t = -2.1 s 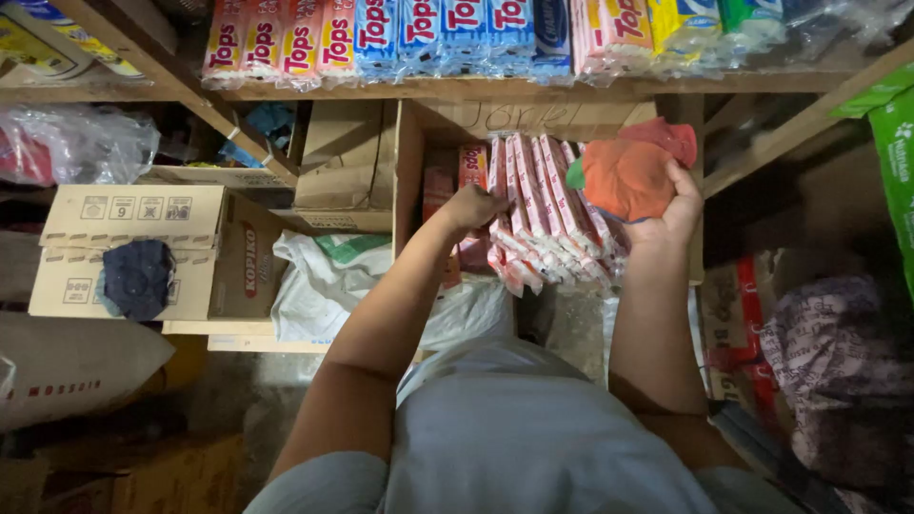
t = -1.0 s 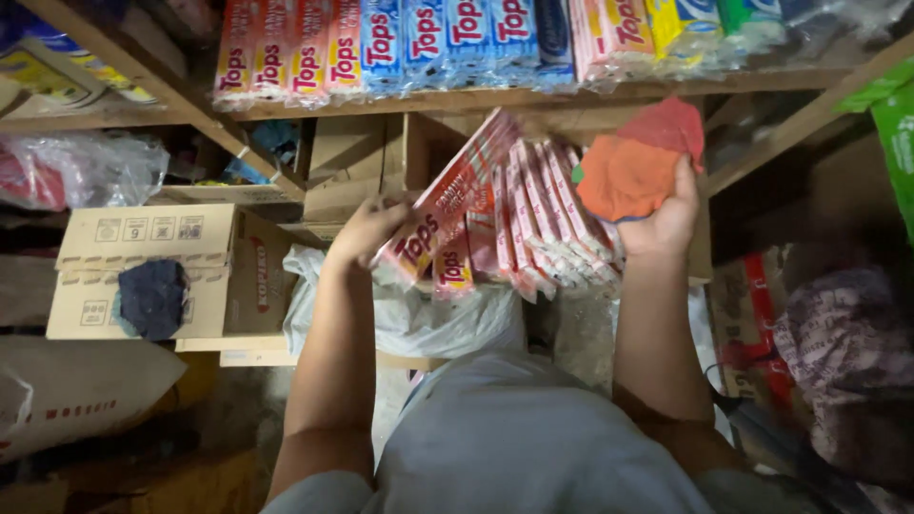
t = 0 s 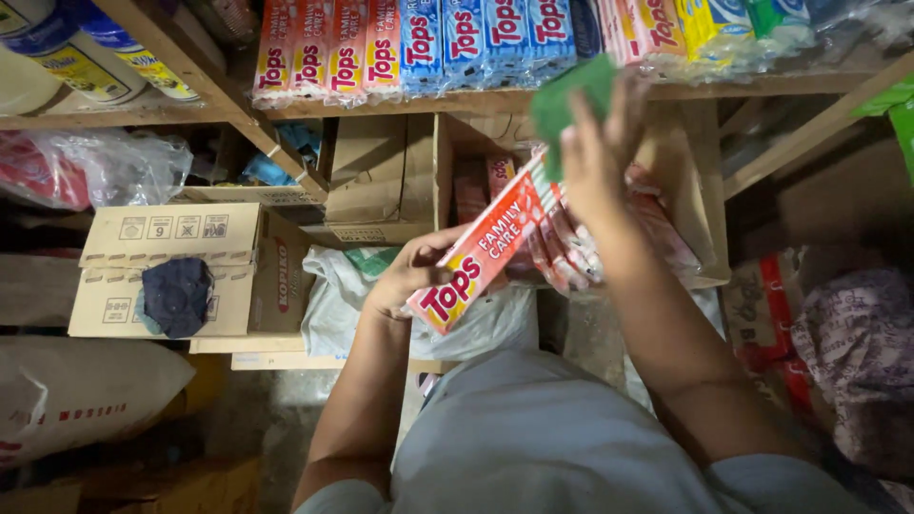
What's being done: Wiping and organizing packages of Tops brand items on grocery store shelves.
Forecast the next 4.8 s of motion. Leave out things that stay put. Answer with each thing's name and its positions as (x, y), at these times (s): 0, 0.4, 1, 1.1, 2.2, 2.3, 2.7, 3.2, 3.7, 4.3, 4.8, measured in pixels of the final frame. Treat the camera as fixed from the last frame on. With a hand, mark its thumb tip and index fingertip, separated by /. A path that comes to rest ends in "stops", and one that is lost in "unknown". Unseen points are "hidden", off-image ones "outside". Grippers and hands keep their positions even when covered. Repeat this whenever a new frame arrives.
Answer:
orange, green and red cleaning cloth: (574, 107) (630, 145) (654, 97) (653, 97) (485, 183) (467, 188) (461, 196) (528, 185) (525, 194) (530, 180) (478, 161)
long red-pink Tops Family Care pack: (500, 233) (514, 198) (543, 175) (543, 175) (401, 92) (363, 137) (367, 190) (395, 198) (397, 200) (378, 202) (352, 216)
left hand: (444, 281)/(479, 229) (440, 265)/(476, 218) (438, 216)/(471, 199) (437, 213)/(466, 200) (424, 179)/(402, 143) (430, 178)/(405, 143) (372, 178)/(374, 175) (358, 190)/(364, 183) (358, 198)/(365, 184) (353, 198)/(348, 176) (353, 193)/(350, 186)
right hand: (564, 130)/(556, 97) (662, 102)/(625, 80) (661, 76)/(642, 58) (653, 82)/(638, 60) (481, 200)/(483, 151) (481, 201)/(472, 150) (468, 205)/(466, 174) (525, 213)/(523, 161) (526, 145)/(521, 146) (522, 143)/(531, 147) (520, 143)/(490, 127)

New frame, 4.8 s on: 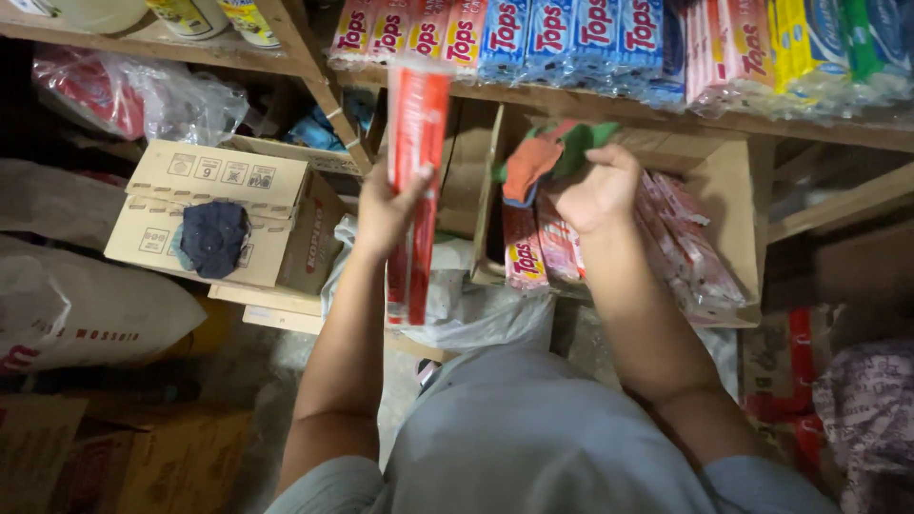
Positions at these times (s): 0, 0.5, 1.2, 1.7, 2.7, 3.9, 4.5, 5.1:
orange, green and red cleaning cloth: (550, 157) (502, 153) (594, 162) (542, 243) (493, 195) (396, 97) (406, 99) (386, 97)
long red-pink Tops Family Care pack: (413, 188) (439, 216) (470, 185) (425, 123) (432, 81) outside outside outside
left hand: (420, 165)/(417, 159) (464, 221)/(446, 208) (464, 214)/(444, 196) (457, 165)/(479, 138) (421, 201)/(397, 188) (363, 77)/(356, 54) (373, 80)/(361, 59) (380, 98)/(355, 63)
right hand: (597, 146)/(569, 126) (501, 144)/(507, 116) (617, 114)/(598, 95) (519, 216)/(506, 193) (462, 188)/(466, 164) (371, 59)/(376, 61) (388, 63)/(395, 55) (382, 84)/(384, 27)

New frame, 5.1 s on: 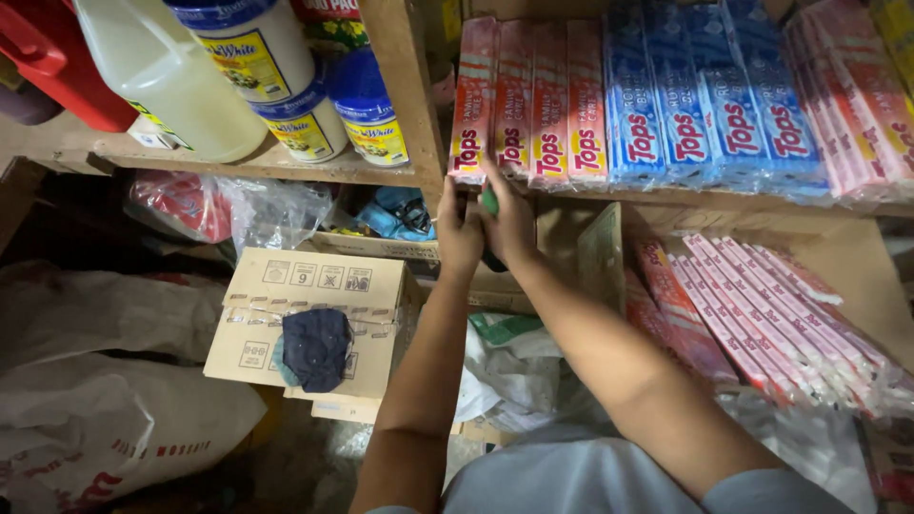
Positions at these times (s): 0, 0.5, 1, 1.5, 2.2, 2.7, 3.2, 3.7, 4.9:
orange, green and red cleaning cloth: (490, 211) (487, 211) (491, 207) (516, 243) (670, 296) (897, 319) (869, 308) (841, 300) (767, 292)
long red-pink Tops Family Care pack: (473, 100) (480, 98) (478, 105) (485, 132) stops
long red-pink Tops Family Care pack: (646, 356) (646, 356) (646, 356) (646, 356) (646, 356) (646, 356) (653, 330) (703, 333) (856, 361)
left hand: (472, 206)/(448, 176) (478, 204)/(456, 167) (485, 200)/(458, 167) (486, 214)/(455, 190) (639, 265)/(634, 262) (661, 322)/(636, 283) (635, 330)/(612, 305) (658, 350)/(665, 299) (719, 380)/(737, 323)
right hand: (484, 199)/(492, 151) (488, 207)/(485, 160) (493, 196)/(487, 157) (502, 217)/(516, 177) (705, 281)/(669, 261) outside outside/(887, 273) (877, 292)/(837, 267) (750, 318)/(781, 260)

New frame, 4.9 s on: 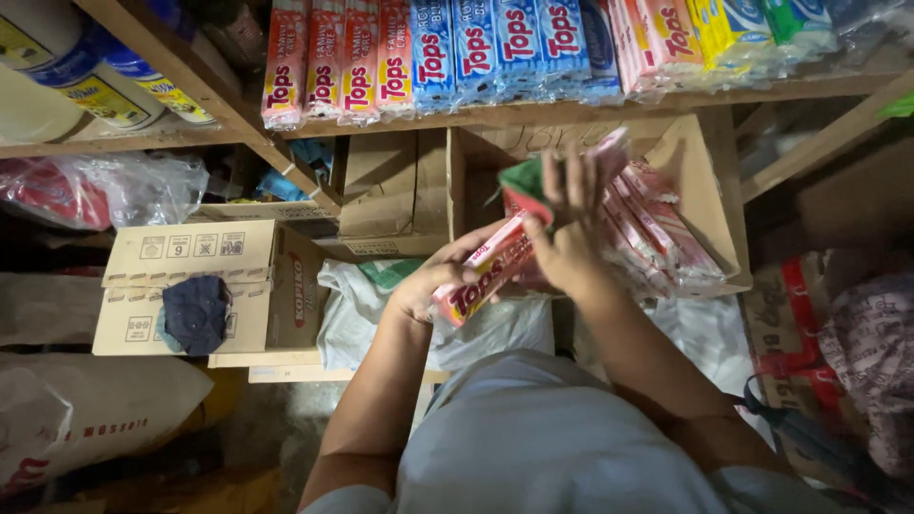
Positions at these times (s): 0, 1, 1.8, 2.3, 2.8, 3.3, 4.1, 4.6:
orange, green and red cleaning cloth: (536, 188) (748, 130) (649, 138) (496, 198) (446, 230) (468, 196) (600, 214) (612, 198)
long red-pink Tops Family Care pack: (526, 231) (582, 196) (537, 200) (550, 189) (494, 198) (512, 209) (528, 219) (497, 221)
left hand: (468, 275)/(513, 223) (461, 231)/(495, 223) (449, 219)/(467, 194) (455, 206)/(465, 170) (397, 212)/(435, 193) (474, 200)/(493, 186) (533, 201)/(549, 205) (501, 242)/(511, 219)
right hand: (522, 216)/(546, 155) (763, 114)/(751, 102) (636, 139)/(676, 98) (478, 257)/(481, 198) (444, 254)/(435, 215) (468, 227)/(469, 223) (589, 193)/(604, 199) (662, 177)/(621, 159)

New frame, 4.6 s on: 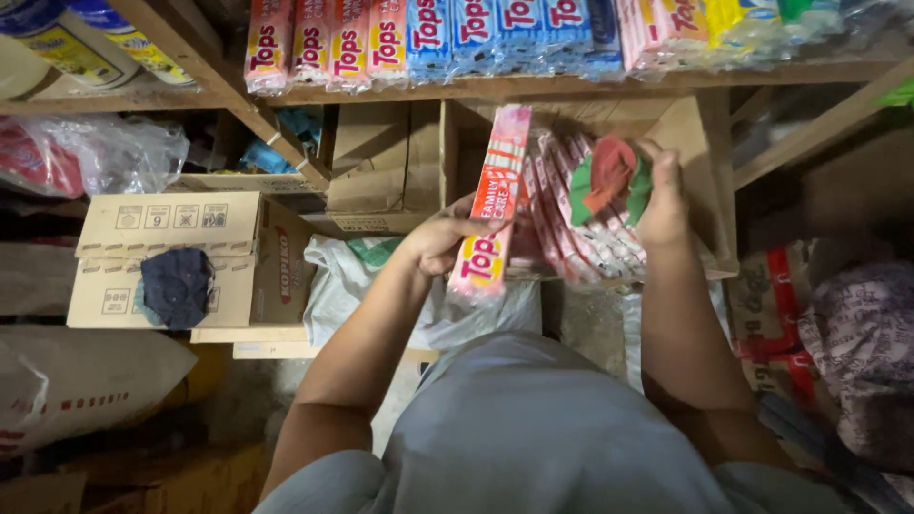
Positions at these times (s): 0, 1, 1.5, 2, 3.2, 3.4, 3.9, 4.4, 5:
orange, green and red cleaning cloth: (611, 181) (429, 294) (343, 194) (316, 153) (342, 124) (347, 132) (450, 122) (688, 151) (734, 185)
long red-pink Tops Family Care pack: (494, 200) (329, 166) (240, 49) (247, 20) outside (284, 26) stops
long red-pink Tops Family Care pack: (504, 189) (504, 189) (504, 189) (504, 189) (504, 189) (504, 189) (504, 189) (504, 189) (525, 211)
left hand: (496, 223)/(507, 200) (353, 233)/(339, 176) (276, 150)/(285, 131) (281, 119)/(280, 111) (299, 87)/(302, 96) (318, 112)/(325, 120) (417, 161)/(419, 157) (584, 213)/(580, 201) (535, 227)/(526, 229)
right hand: (664, 162)/(623, 141) (391, 282)/(392, 246) (298, 151)/(295, 138) (281, 100)/(293, 82) (311, 81)/(320, 36) (311, 74)/(334, 38) (503, 99)/(460, 83) (740, 151)/(704, 109) (788, 177)/(752, 148)

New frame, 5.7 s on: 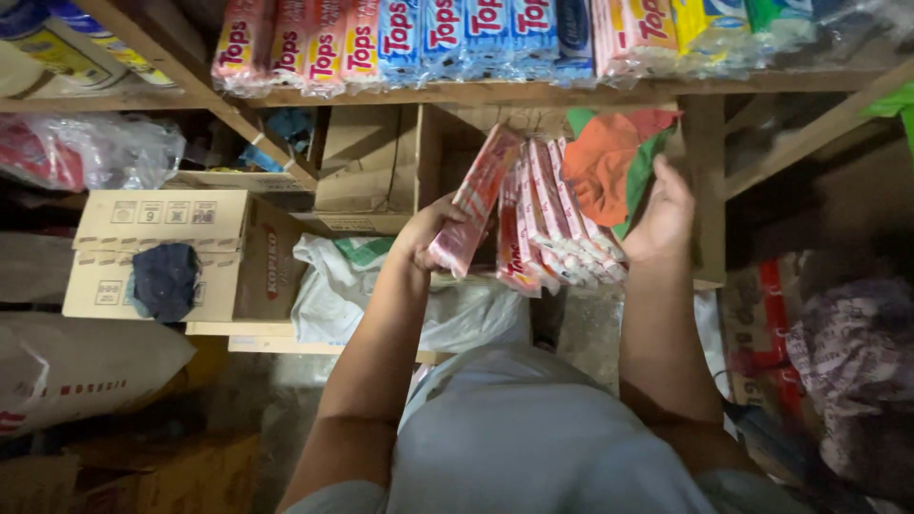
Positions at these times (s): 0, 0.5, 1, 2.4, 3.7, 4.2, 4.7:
orange, green and red cleaning cloth: (614, 166) (404, 227) (447, 175) (662, 98) (453, 161) (405, 167) (531, 144)
long red-pink Tops Family Care pack: (476, 200) (469, 192) (465, 198) (515, 193) (433, 132) (380, 167) (382, 170)
left hand: (464, 218)/(487, 188) (413, 190)/(434, 183) (417, 220)/(449, 207) (457, 202)/(467, 231) (400, 156)/(374, 136) (274, 128)/(306, 99) (248, 164)/(273, 148)
right hand: (660, 159)/(635, 130) (401, 283)/(397, 229) (430, 218)/(432, 168) (715, 87)/(679, 69) (440, 149)/(442, 123) (391, 188)/(386, 176) (513, 155)/(512, 142)

